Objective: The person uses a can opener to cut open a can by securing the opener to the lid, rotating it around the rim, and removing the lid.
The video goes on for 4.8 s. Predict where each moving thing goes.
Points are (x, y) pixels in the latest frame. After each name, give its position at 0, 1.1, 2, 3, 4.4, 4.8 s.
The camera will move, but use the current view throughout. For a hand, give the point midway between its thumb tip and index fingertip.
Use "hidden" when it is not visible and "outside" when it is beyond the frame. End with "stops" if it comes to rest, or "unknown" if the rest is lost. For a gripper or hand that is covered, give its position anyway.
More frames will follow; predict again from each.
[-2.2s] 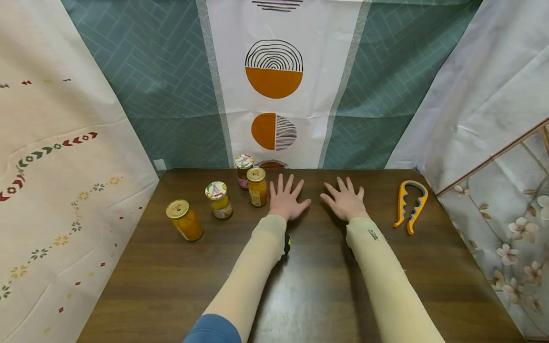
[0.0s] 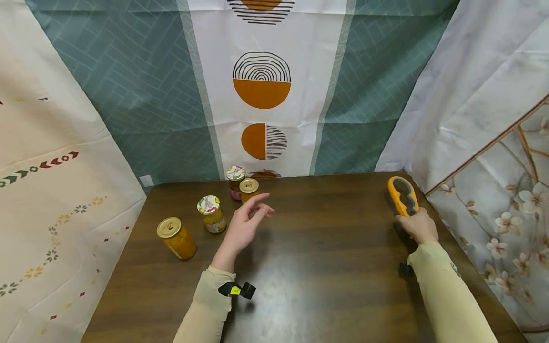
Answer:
orange and grey jar opener: (404, 200) (353, 181) (323, 182) (316, 186) (311, 202) (311, 202)
slim glass jar of yellow fruit: (250, 193) (250, 193) (252, 197) (255, 197) (306, 219) (304, 221)
small gold metal lid: (249, 185) (249, 185) (248, 186) (253, 186) (313, 206) (312, 207)
left hand: (266, 201) (239, 196) (250, 194) (255, 195) (312, 216) (312, 219)
right hand: (404, 215) (333, 189) (316, 202) (316, 203) (321, 208) (313, 208)

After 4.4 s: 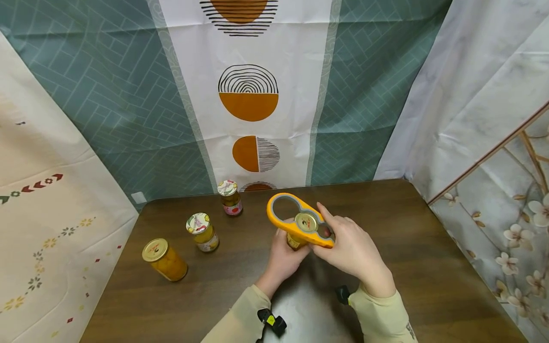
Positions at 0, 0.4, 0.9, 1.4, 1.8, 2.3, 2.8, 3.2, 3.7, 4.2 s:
orange and grey jar opener: (301, 221) (300, 222) (298, 223) (299, 227) (300, 232) (299, 230) (300, 230) (321, 219) (344, 212) (347, 213)
slim glass jar of yellow fruit: (298, 238) (295, 239) (294, 240) (296, 244) (298, 249) (297, 247) (298, 248) (300, 231) (323, 211) (342, 216)
small gold metal lid: (306, 222) (304, 224) (302, 226) (304, 230) (305, 234) (305, 231) (306, 232) (327, 222) (349, 216) (352, 218)
left hand: (306, 233) (305, 236) (303, 239) (306, 246) (306, 253) (305, 251) (304, 252) (307, 235) (328, 215) (347, 213)
right hand: (313, 225) (304, 226) (301, 230) (301, 235) (305, 239) (305, 236) (307, 237) (329, 228) (352, 221) (357, 222)

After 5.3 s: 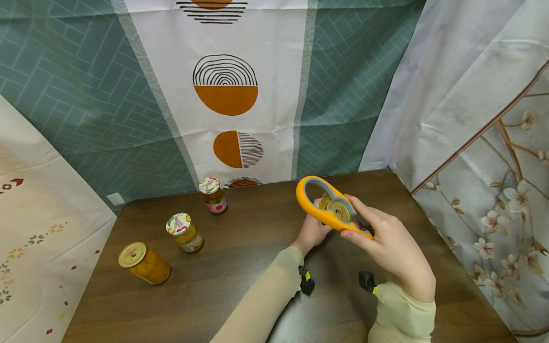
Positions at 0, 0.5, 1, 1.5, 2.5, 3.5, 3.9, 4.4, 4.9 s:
orange and grey jar opener: (334, 208) (334, 208) (328, 209) (306, 219) (292, 229) (295, 235) (293, 239) (291, 240) (292, 244)
small gold metal lid: (338, 212) (338, 212) (333, 212) (312, 221) (298, 231) (301, 237) (299, 240) stops
left hand: (332, 210) (331, 210) (312, 208) (277, 208) (293, 226) (297, 234) (296, 236) (295, 237) (295, 241)
right hand: (343, 215) (342, 215) (337, 215) (316, 225) (302, 235) (301, 243) (300, 245) stops

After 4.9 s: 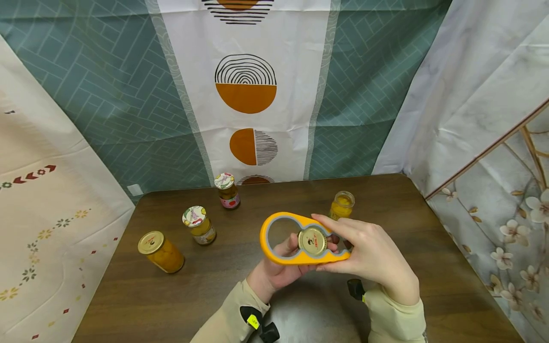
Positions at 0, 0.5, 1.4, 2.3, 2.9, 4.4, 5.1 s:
orange and grey jar opener: (305, 240) (304, 240) (305, 238) (305, 237) (306, 236) (347, 205) (347, 203)
small gold metal lid: (312, 241) (312, 241) (312, 239) (315, 239) (314, 238) (305, 220) (309, 219)
left hand: (309, 237) (309, 237) (309, 235) (314, 233) (314, 232) (302, 215) (308, 216)
right hand: (313, 245) (314, 247) (314, 245) (314, 243) (316, 242) (352, 214) (351, 213)

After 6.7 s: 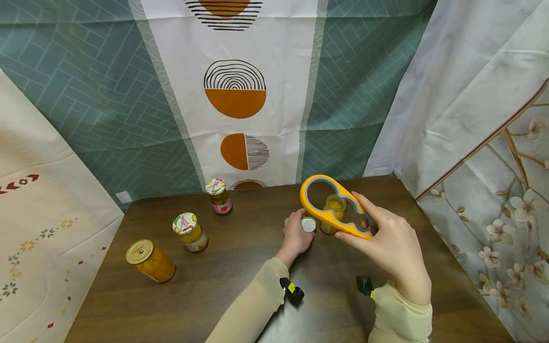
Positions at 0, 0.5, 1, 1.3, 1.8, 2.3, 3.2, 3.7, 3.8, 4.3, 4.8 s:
orange and grey jar opener: (337, 208) (338, 208) (339, 208) (339, 208) (340, 209) (336, 211) (333, 211) (329, 212) (327, 212) (305, 223) (301, 227)
small gold metal lid: (308, 224) (310, 224) (319, 237) (331, 244) (336, 245) (335, 244) stops
left hand: (308, 222) (310, 222) (320, 235) (331, 245) (335, 250) (335, 251) (326, 241) (257, 209) (244, 207) (216, 198) (220, 195)
right hand: (342, 216) (343, 217) (344, 217) (344, 217) (345, 217) (342, 219) (340, 219) (334, 221) (332, 222) (313, 232) (309, 236)

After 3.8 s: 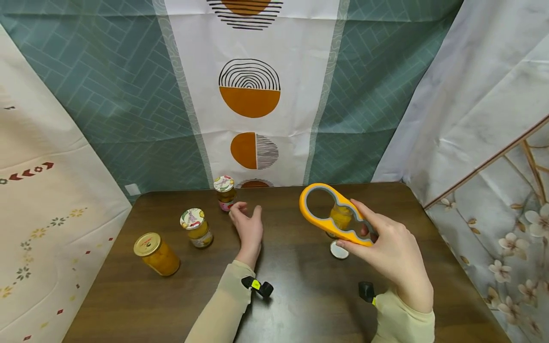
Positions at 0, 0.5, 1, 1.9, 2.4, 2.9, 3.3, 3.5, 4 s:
orange and grey jar opener: (336, 215) (313, 226) (310, 230) (311, 229) (312, 229) (312, 228) (309, 230) (309, 230) (305, 236)
jam jar with pink label and patterned white lid: (226, 192) (225, 193) (225, 192) (226, 193) (227, 194) (247, 207) (280, 227) (289, 236) (303, 249)
left hand: (251, 206) (223, 195) (228, 192) (229, 194) (230, 195) (251, 208) (286, 230) (297, 241) (308, 254)
right hand: (341, 226) (322, 235) (317, 239) (318, 239) (320, 239) (320, 238) (318, 239) (317, 239) (310, 243)

